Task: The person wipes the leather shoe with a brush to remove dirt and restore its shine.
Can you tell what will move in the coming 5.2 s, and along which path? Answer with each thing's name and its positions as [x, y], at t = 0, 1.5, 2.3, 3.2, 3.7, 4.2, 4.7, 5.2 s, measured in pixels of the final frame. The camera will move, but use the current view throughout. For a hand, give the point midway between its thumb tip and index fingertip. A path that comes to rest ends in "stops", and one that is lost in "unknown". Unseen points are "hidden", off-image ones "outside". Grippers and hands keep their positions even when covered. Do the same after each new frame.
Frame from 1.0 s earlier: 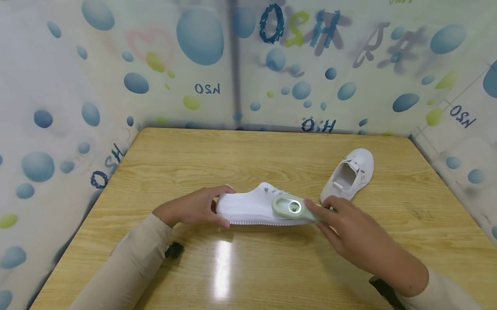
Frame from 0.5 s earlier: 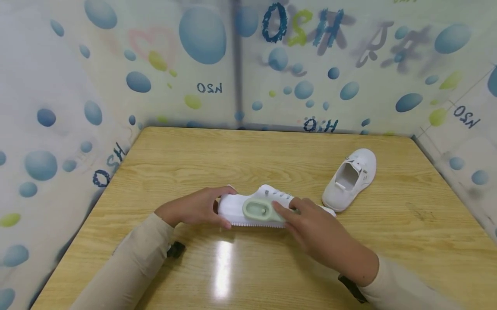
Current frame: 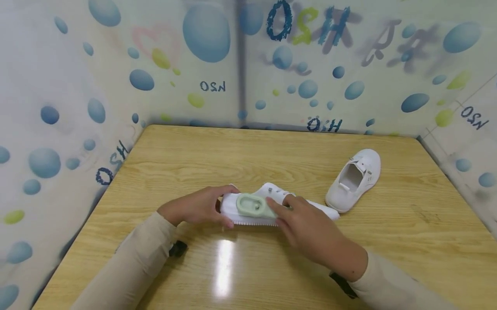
pale green shoe brush: [262, 208] [312, 214] [268, 213] [284, 210] [311, 208] [326, 200] [319, 198] [319, 207]
left hand: [234, 212] [235, 212] [234, 212] [234, 210] [234, 210] [231, 208] [229, 201] [230, 204]
right hand: [268, 212] [321, 217] [274, 215] [290, 214] [320, 214] [335, 206] [326, 206] [322, 214]

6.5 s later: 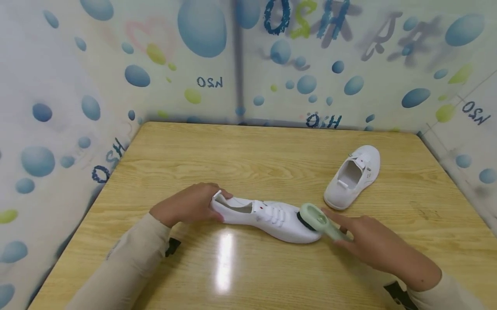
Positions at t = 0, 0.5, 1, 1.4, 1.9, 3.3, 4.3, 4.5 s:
pale green shoe brush: [321, 222] [313, 216] [312, 226] [320, 223] [316, 218] [315, 213] [312, 214] [315, 210]
right hand: [321, 227] [314, 223] [314, 231] [321, 229] [317, 224] [315, 218] stops

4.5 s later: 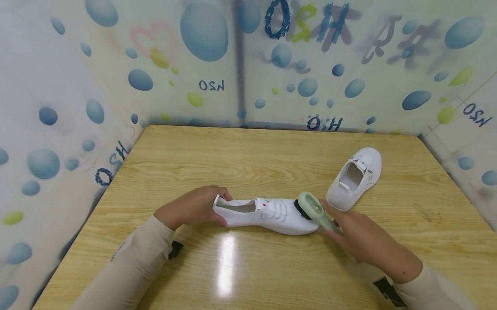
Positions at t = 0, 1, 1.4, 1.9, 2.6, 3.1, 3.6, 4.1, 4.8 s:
white lace-up shoe: [268, 214] [268, 214] [267, 214] [268, 213] [268, 214] [268, 213] [270, 213] [278, 209] [278, 212]
pale green shoe brush: [317, 212] [320, 213] [326, 221] [314, 211] [317, 222] [322, 212] [327, 214] [326, 204] [325, 199]
left hand: [224, 215] [224, 216] [224, 216] [224, 215] [224, 215] [225, 216] [228, 217] [236, 211] [234, 212]
right hand: [317, 218] [321, 218] [327, 227] [316, 217] [319, 227] [322, 217] [328, 219] [329, 210] [330, 209]

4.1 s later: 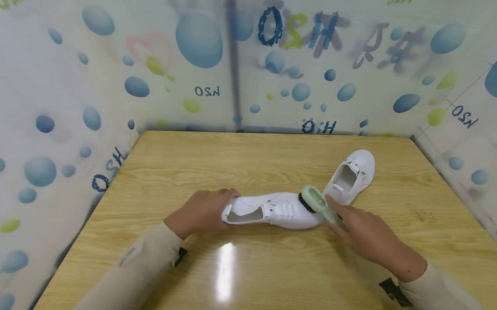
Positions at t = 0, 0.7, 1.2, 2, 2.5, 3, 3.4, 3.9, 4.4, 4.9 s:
white lace-up shoe: [273, 211] [274, 214] [274, 215] [273, 219] stops
pale green shoe brush: [321, 205] [319, 201] [317, 203] [275, 209] [278, 210] [292, 209] [264, 211] [284, 209] [293, 207] [264, 212]
left hand: [232, 214] [230, 215] [231, 203] stops
right hand: [323, 211] [324, 210] [322, 211] [280, 212] [283, 213] [299, 210] [272, 212] [291, 211] [299, 211] [272, 213]

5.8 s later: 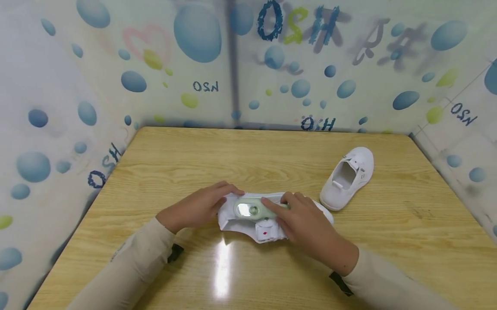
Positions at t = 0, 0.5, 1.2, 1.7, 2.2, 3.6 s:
white lace-up shoe: [273, 218] [274, 216] [274, 217] [273, 217] [274, 215] [230, 169]
pale green shoe brush: [260, 209] [269, 207] [269, 208] [267, 208] [299, 201] [315, 215]
left hand: [230, 199] [231, 198] [231, 198] [231, 199] [230, 197] [195, 179]
right hand: [268, 210] [276, 208] [276, 209] [273, 209] [304, 204] [320, 230]

